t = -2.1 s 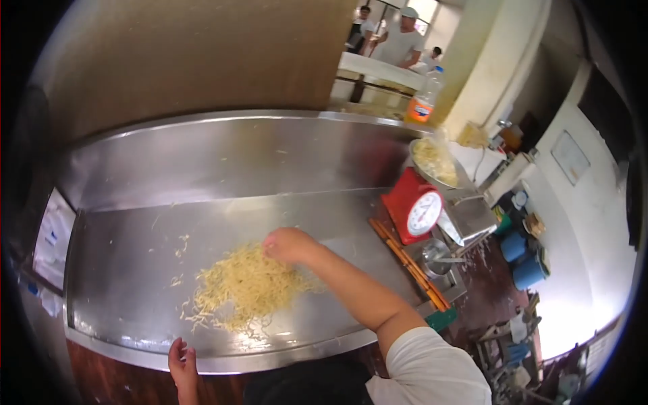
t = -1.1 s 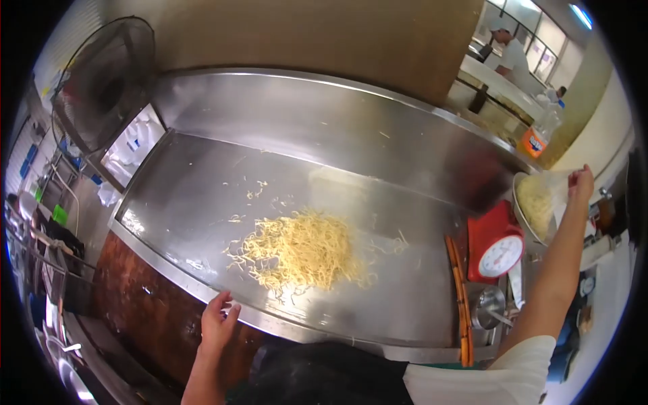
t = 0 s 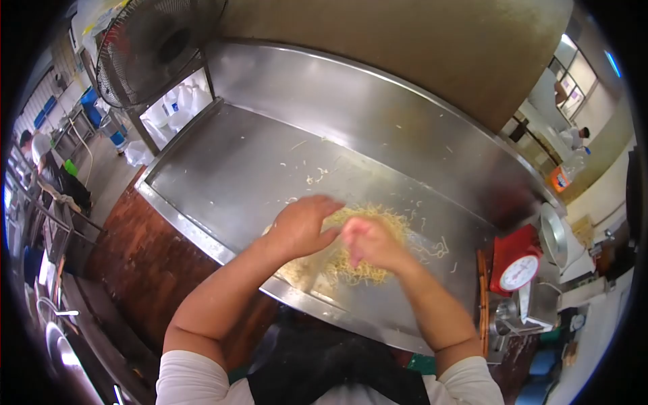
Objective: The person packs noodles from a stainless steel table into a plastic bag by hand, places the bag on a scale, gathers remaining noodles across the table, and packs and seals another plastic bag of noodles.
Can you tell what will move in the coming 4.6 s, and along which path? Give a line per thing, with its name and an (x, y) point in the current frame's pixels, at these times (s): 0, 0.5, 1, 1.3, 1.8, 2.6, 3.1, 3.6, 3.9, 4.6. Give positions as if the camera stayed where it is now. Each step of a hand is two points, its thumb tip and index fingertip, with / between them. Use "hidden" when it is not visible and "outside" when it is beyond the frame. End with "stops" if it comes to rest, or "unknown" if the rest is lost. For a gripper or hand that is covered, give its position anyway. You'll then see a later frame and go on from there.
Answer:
clear plastic bag of noodles: (307, 267) (285, 252) (298, 249) (315, 237) (345, 243) (332, 251) (331, 237) (330, 249) (338, 249) (327, 246)
pile of yellow noodles: (367, 243) (367, 243) (358, 237) (366, 244) (438, 237) (336, 245) hidden hidden hidden hidden
left hand: (332, 231)/(341, 203) (258, 239)/(263, 238) (270, 201)/(277, 222) (292, 170)/(305, 189) (351, 193)/(362, 203) (328, 192)/(331, 194) (326, 193)/(331, 206) (324, 195)/(329, 203) (333, 197)/(339, 206) (297, 195)/(298, 209)
right hand: (347, 237)/(348, 242) (344, 269)/(339, 268) (363, 256)/(363, 225) (373, 250)/(377, 235) (446, 236)/(442, 217) (312, 233)/(316, 224) (345, 251)/(350, 244) (339, 244)/(348, 238) (365, 218)/(363, 207) (428, 225)/(440, 212)

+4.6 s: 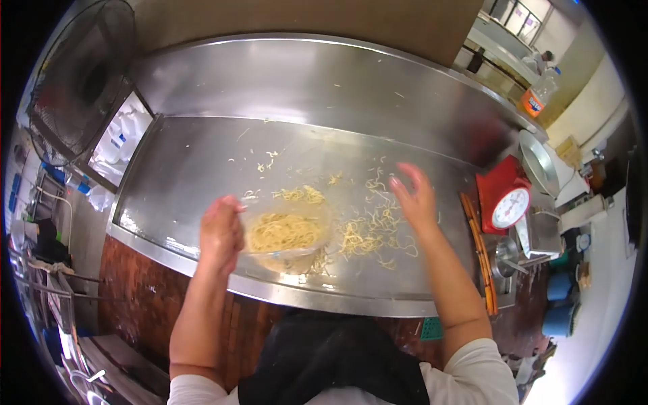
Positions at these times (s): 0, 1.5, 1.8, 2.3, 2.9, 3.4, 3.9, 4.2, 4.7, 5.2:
clear plastic bag of noodles: (287, 235) (287, 234) (304, 257) (291, 249) (303, 249) (303, 242) (298, 235) stops
small handful of yellow noodles: (367, 233) (358, 191) (302, 213) hidden hidden hidden hidden hidden hidden hidden
left hand: (230, 196)/(237, 210) (248, 195)/(266, 198) (268, 202)/(281, 199) (260, 200)/(274, 200) (267, 203)/(281, 206) (268, 203)/(282, 208) (247, 227)/(260, 235) (245, 233)/(258, 240) (252, 229)/(265, 236) (252, 241)/(258, 244)
right hand: (390, 184)/(401, 167) (355, 190)/(352, 172) (309, 203)/(295, 193) (292, 222)/(296, 212) (293, 217)/(304, 213) (306, 230)/(312, 225) (398, 103)/(401, 97) (354, 106)/(356, 100) (332, 116)/(332, 102) (329, 130)/(333, 109)

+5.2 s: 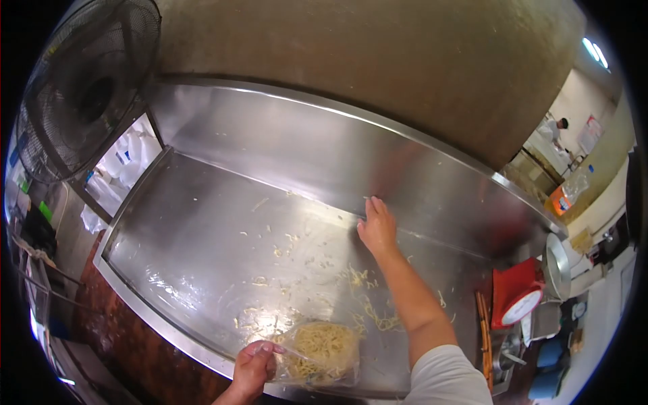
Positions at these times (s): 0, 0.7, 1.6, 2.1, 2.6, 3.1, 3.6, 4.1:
clear plastic bag of noodles: (319, 352) (299, 359) (232, 337) (235, 342) (244, 350) (226, 368) (208, 354) (220, 357)
left hand: (267, 350)/(273, 354) (246, 353)/(251, 359) (178, 341)/(185, 354) (183, 345)/(188, 337) (170, 339)/(181, 354) (138, 343)/(156, 369) (99, 329)/(113, 334) (100, 325)/(121, 346)
right hand: (362, 223)/(370, 200) (337, 232)/(343, 222) (348, 241)/(350, 241) (386, 229)/(410, 232) (257, 288)/(257, 271) (435, 291)/(450, 283) (443, 276)/(448, 270) (356, 349)/(374, 309)

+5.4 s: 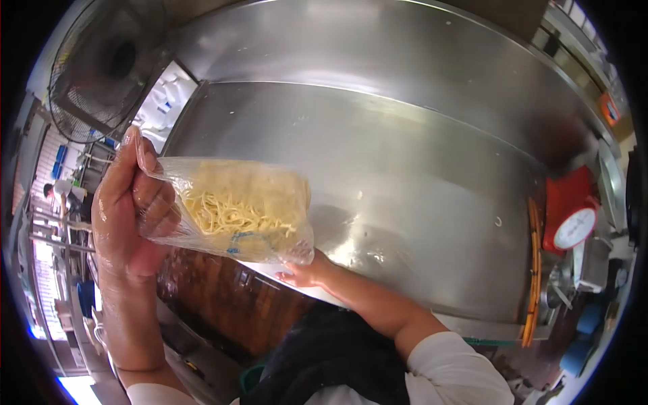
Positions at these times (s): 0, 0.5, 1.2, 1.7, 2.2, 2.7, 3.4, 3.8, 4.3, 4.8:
clear plastic bag of noodles: (241, 210) (313, 231) (283, 230) (317, 228) (350, 226) (337, 230) (341, 225) (328, 232) (328, 237) (294, 246)
left hand: (128, 138)/(141, 160) (242, 193)/(263, 198) (243, 196)/(263, 195) (251, 186)/(256, 205) (280, 175)/(290, 196) (251, 198)/(263, 210) (258, 205)/(278, 201) (253, 208)/(273, 211) (263, 217)/(281, 222) (254, 216)/(277, 216)
right hand: (279, 276)/(280, 256) (441, 300)/(446, 307) (267, 224)/(271, 216) (488, 224)/(506, 218) (378, 301)/(377, 271) (481, 320)/(484, 320) (297, 239)/(298, 233) (465, 266)/(467, 263) (402, 309)/(414, 308) (296, 239)/(297, 229)

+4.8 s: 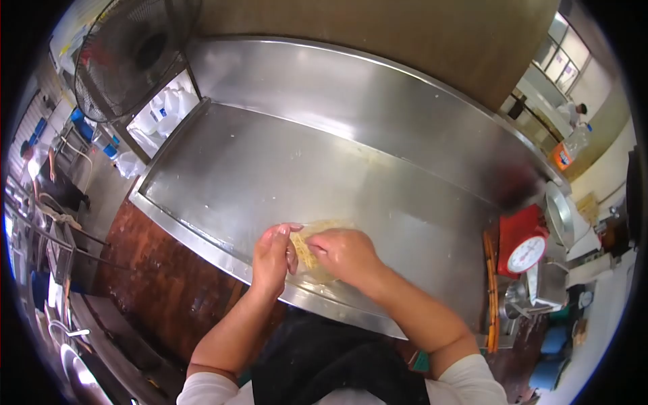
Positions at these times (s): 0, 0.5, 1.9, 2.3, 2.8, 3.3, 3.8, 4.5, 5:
clear plastic bag of noodles: (312, 253) (323, 247) (322, 258) (321, 272) (324, 263) (327, 255) (326, 249) stops
left hand: (284, 224)/(299, 228) (305, 271)/(291, 214) (320, 218)/(324, 215) (324, 254)/(322, 233) (323, 251)/(324, 229) (321, 261)/(310, 266) (317, 238)/(317, 233) (319, 247)/(319, 239) (324, 233)/(320, 234)
right hand: (314, 248)/(314, 240) (357, 264)/(363, 264) (313, 236)/(310, 236) (325, 220)/(326, 232) (330, 269)/(338, 261) (318, 279)/(321, 278) (324, 233)/(321, 242) (337, 232)/(341, 235) (349, 230)/(357, 222)

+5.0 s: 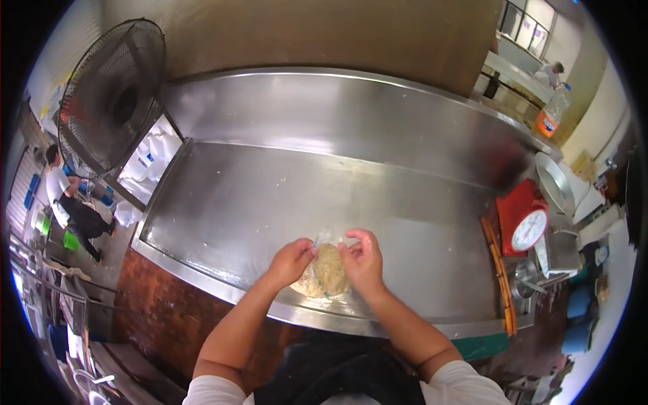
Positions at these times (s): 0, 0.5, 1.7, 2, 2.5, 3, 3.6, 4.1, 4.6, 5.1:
clear plastic bag of noodles: (324, 269) (321, 271) (319, 266) (315, 272) (317, 274) (321, 275) (318, 270) (311, 267) (305, 266) (305, 264)
left hand: (316, 253)/(313, 254) (315, 246)/(316, 243) (317, 238)/(321, 240) (314, 240)/(320, 240) (316, 237)/(315, 241) (314, 256)/(316, 237) (315, 262)/(318, 250) (306, 270)/(304, 264) (313, 283)/(305, 280) (306, 277)/(303, 271)
right hand: (338, 247)/(344, 238) (327, 241)/(330, 241) (316, 271)/(330, 244) (317, 246)/(317, 249) (326, 260)/(326, 255) (326, 257)/(325, 256) (324, 251)/(327, 254) (316, 267)/(313, 270) (320, 275)/(319, 277) (321, 272)/(318, 273)

